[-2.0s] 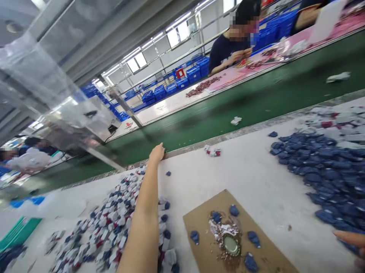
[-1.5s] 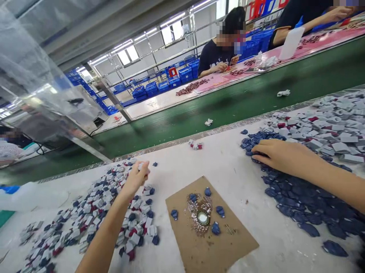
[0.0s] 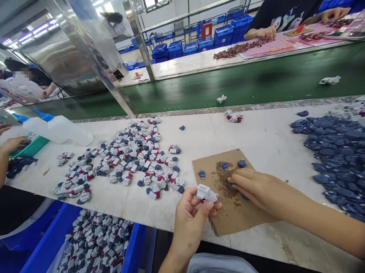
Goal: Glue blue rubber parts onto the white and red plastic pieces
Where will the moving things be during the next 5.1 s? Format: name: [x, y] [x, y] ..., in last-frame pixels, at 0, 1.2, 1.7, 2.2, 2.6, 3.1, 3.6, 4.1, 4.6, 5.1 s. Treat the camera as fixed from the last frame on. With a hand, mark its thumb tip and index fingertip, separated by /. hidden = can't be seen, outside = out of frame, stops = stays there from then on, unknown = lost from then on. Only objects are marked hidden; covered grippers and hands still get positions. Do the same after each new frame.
white and red plastic piece: [206, 194] [209, 211] [179, 193] stops
white and red plastic piece: [221, 99] [221, 99] [221, 99] [208, 83] [218, 159] [207, 190] [204, 193] [208, 195] [220, 204] [221, 202]
blue rubber part: [230, 183] [218, 209] [184, 188] stops
blue rubber part: hidden hidden hidden hidden [291, 130] [256, 165] [238, 177] [231, 182] [235, 201] [230, 206]
left hand: [214, 199]/[208, 192] [223, 205]/[219, 202] [191, 115]/[181, 101] [188, 105]/[185, 99] [210, 160]/[207, 160] [206, 190]/[202, 181] [214, 198]/[205, 194] [218, 200]/[205, 199] [233, 210]/[216, 207] [233, 210]/[217, 208]
right hand: [236, 182]/[237, 193] [222, 203]/[222, 210] unknown

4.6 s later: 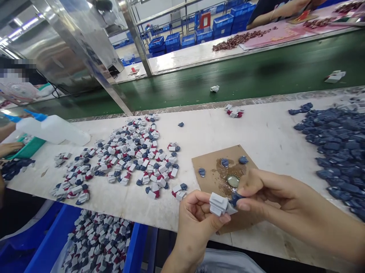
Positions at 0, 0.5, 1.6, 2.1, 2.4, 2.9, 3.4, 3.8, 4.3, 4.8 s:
white and red plastic piece: [220, 205] [221, 202] hidden [178, 191] [178, 191] [178, 191] [178, 191] [178, 191] [178, 191] hidden
white and red plastic piece: [214, 89] [214, 89] [199, 77] [210, 79] [216, 135] [197, 194] [206, 199] [217, 210] [224, 207] [204, 202]
blue rubber part: [236, 199] [231, 204] hidden [183, 186] [183, 186] [183, 186] [183, 186] [183, 186] [183, 186] hidden
blue rubber part: hidden hidden hidden hidden [305, 119] [252, 171] [229, 181] [239, 201] [236, 207] [214, 199]
left hand: [234, 212]/[217, 207] [234, 210]/[217, 208] [192, 86]/[189, 82] [197, 96]/[189, 101] [189, 139]/[184, 142] [198, 187]/[197, 184] [221, 201]/[211, 188] [237, 215]/[216, 198] [233, 210]/[225, 197] [202, 98]/[198, 89]

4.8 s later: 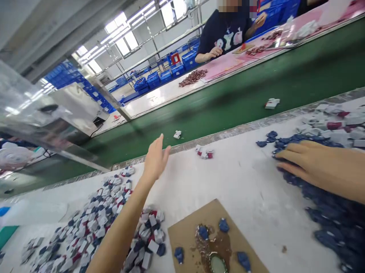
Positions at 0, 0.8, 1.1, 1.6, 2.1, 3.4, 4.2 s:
white and red plastic piece: [177, 134] [144, 264] outside outside outside outside outside
white and red plastic piece: [272, 103] [272, 103] [272, 103] [272, 103] [272, 103] [188, 186] outside
blue rubber part: hidden hidden [218, 261] outside outside outside outside
blue rubber part: hidden hidden hidden hidden hidden [262, 148] outside
left hand: [169, 152]/[165, 141] [140, 261]/[160, 229] outside outside outside [192, 177]/[192, 173] outside
right hand: [278, 160]/[280, 161] outside outside outside outside [263, 145]/[260, 152] outside

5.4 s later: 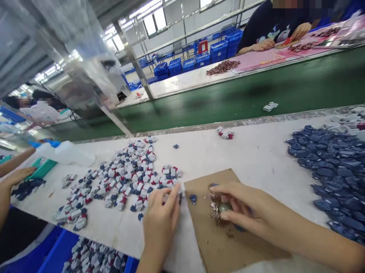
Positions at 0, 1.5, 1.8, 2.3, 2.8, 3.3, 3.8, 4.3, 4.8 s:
white and red plastic piece: [270, 106] [172, 215] [171, 229] [182, 229] [193, 247] [196, 231] hidden hidden hidden
white and red plastic piece: hidden [344, 106] [344, 106] [344, 106] [344, 106] [344, 106] [344, 106] [276, 106] [170, 220]
blue rubber part: hidden [269, 143] [263, 143] [220, 212] [211, 241] [210, 231] hidden hidden hidden
left hand: [175, 202]/[177, 186] [181, 203]/[184, 187] [180, 220]/[185, 209] [193, 230]/[192, 214] [205, 256]/[196, 230] [195, 230]/[197, 214] [240, 132]/[238, 118] [279, 104]/[272, 106] [179, 207]/[169, 200]
right hand: [224, 200]/[230, 198] [273, 138]/[265, 142] [258, 142]/[257, 148] [224, 211]/[226, 221] [210, 243]/[212, 249] [213, 230]/[218, 229] [288, 150]/[290, 155] [293, 154]/[276, 157] [245, 184]/[236, 182]

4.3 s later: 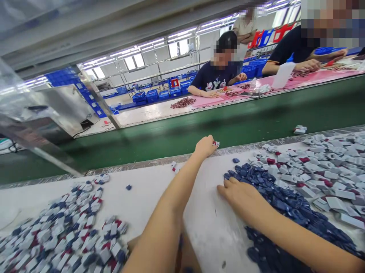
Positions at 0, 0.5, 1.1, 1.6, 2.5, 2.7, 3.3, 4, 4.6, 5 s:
white and red plastic piece: [216, 144] outside outside outside outside outside outside outside outside [122, 265]
blue rubber part: hidden [188, 237] outside outside outside outside outside hidden hidden hidden
left hand: [218, 142]/[215, 143] outside outside outside outside outside outside outside outside [132, 269]/[140, 255]
right hand: [232, 192]/[222, 195] [188, 239]/[183, 234] outside unknown

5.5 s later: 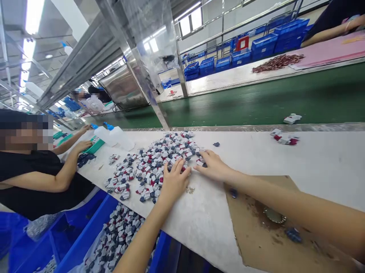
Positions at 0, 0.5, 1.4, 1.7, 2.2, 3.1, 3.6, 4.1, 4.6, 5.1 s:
white and red plastic piece: [293, 118] [293, 118] [293, 118] [293, 118] [293, 118] [214, 116] [206, 122] [205, 177] [229, 207] [247, 220]
blue rubber part: hidden hidden hidden hidden hidden hidden hidden outside [297, 204] [278, 210]
pile of white, red and blue pieces: [157, 165] [134, 182] [122, 185] [142, 150] [122, 167] [127, 156] stops
left hand: [186, 175]/[191, 169] [120, 216]/[125, 207] [113, 199]/[116, 190] [158, 142]/[156, 132] [133, 176]/[137, 172] [211, 120]/[209, 115] [202, 128]/[199, 132] [198, 178]/[198, 177] [235, 208]/[229, 205] [255, 221]/[245, 213]
right hand: [195, 166]/[198, 154] [117, 222]/[123, 193] [119, 199]/[124, 183] [178, 129]/[182, 124] [132, 184]/[138, 172] [212, 145]/[215, 144] [224, 146]/[222, 139] outside [296, 207]/[284, 204] [274, 214]/[284, 223]

